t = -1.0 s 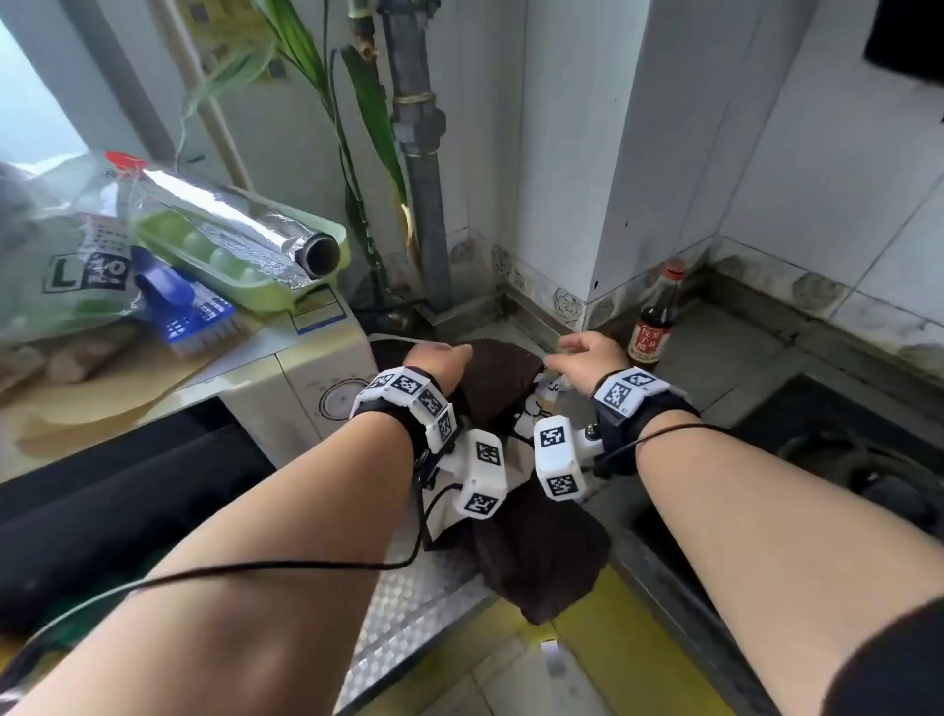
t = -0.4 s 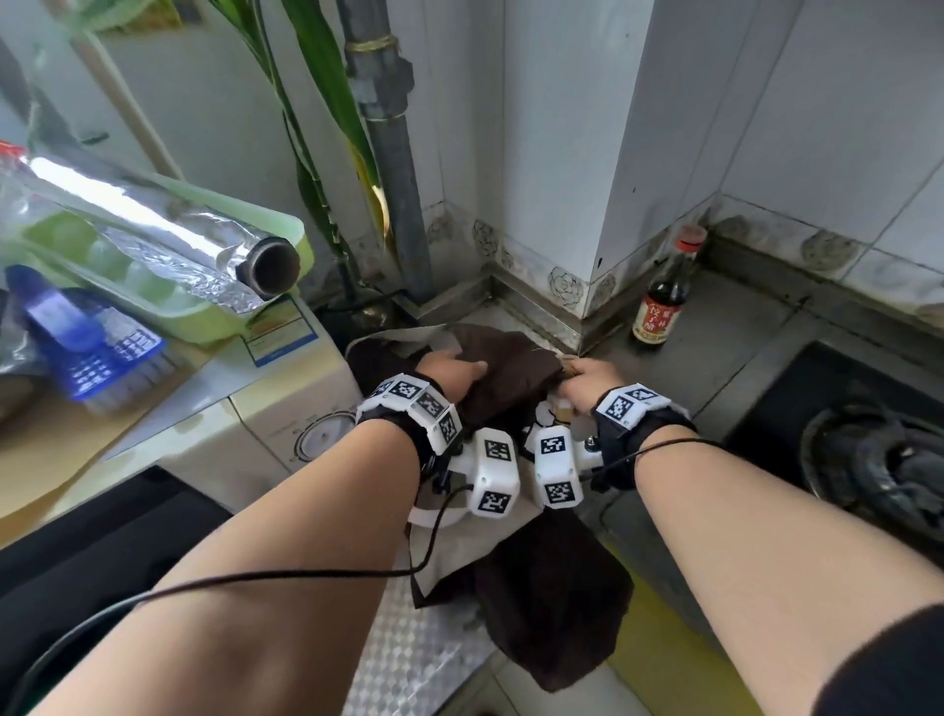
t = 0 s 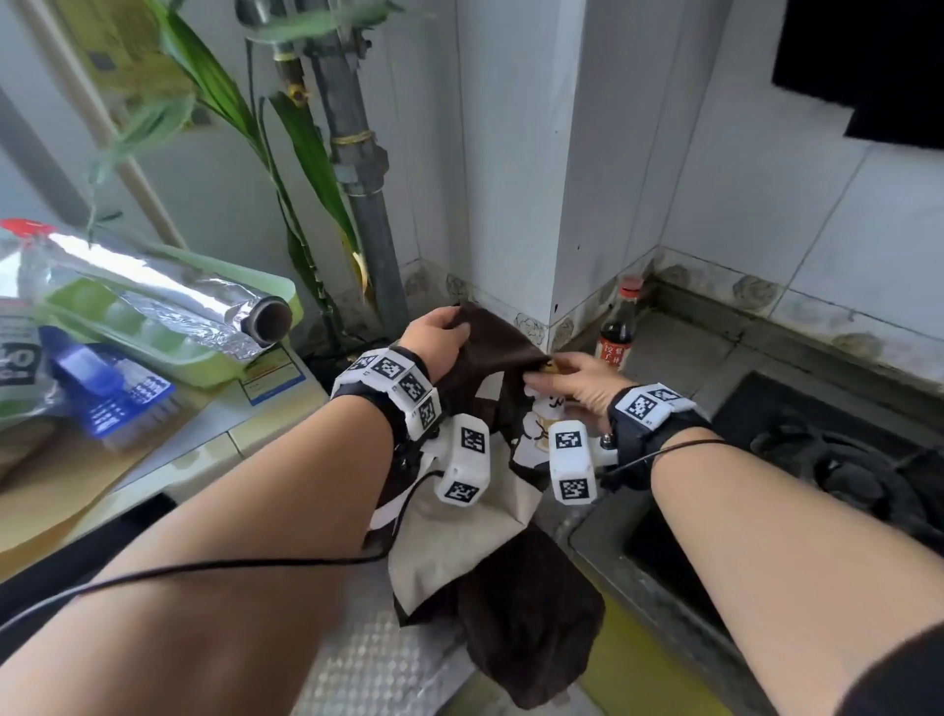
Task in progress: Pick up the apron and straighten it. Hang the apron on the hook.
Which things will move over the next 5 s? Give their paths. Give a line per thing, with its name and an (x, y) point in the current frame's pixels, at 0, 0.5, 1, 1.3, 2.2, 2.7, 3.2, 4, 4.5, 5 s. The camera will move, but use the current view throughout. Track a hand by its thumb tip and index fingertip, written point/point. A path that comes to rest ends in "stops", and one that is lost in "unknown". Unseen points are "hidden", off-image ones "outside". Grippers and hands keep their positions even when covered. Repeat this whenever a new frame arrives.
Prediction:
brown apron with cartoon dog print: (494, 495) (521, 511) (602, 622) (597, 633) outside outside outside hidden hidden hidden
left hand: (468, 326)/(471, 311) (523, 233)/(528, 234) (611, 334)/(610, 335) (598, 447)/(551, 417) (597, 339)/(577, 368) outside unknown
right hand: (510, 379)/(532, 363) (602, 235)/(560, 232) (591, 267)/(591, 320) (662, 228)/(648, 289) (799, 377)/(758, 399) unknown

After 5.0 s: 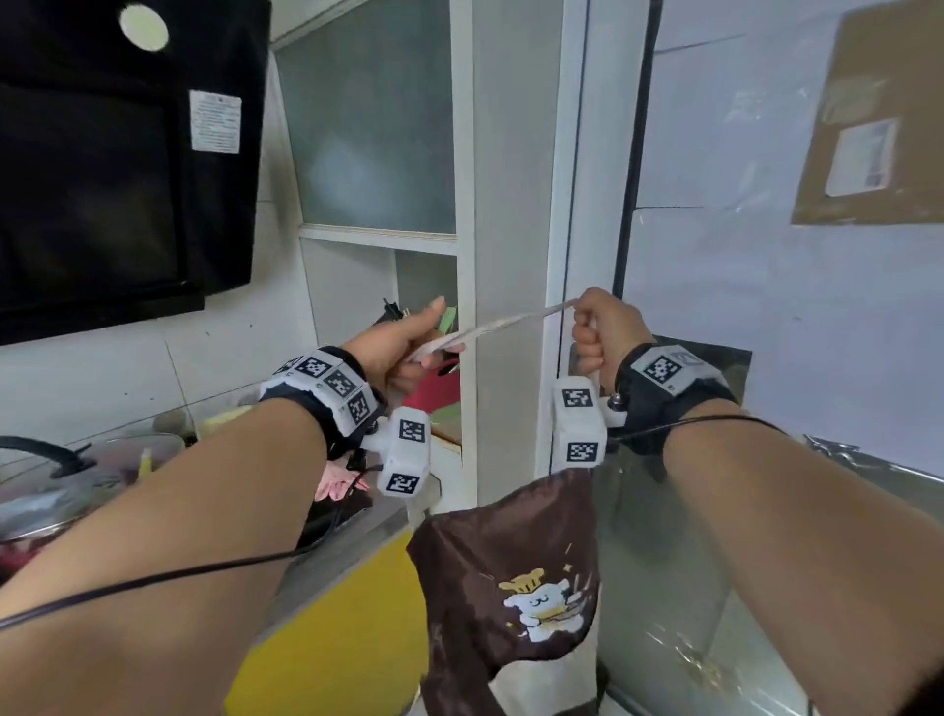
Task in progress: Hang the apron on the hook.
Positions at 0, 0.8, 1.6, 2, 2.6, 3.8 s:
brown apron with cartoon dog print: (519, 642) (726, 630) (836, 468) (839, 390) (825, 379) (828, 461)
left hand: (447, 306)/(458, 349) (732, 264)/(736, 265) (889, 92)/(894, 73) outside (906, 9)/outside (869, 202)/(848, 188)
right hand: (574, 313)/(588, 317) (848, 286)/(860, 266) outside outside outside (916, 198)/(936, 216)

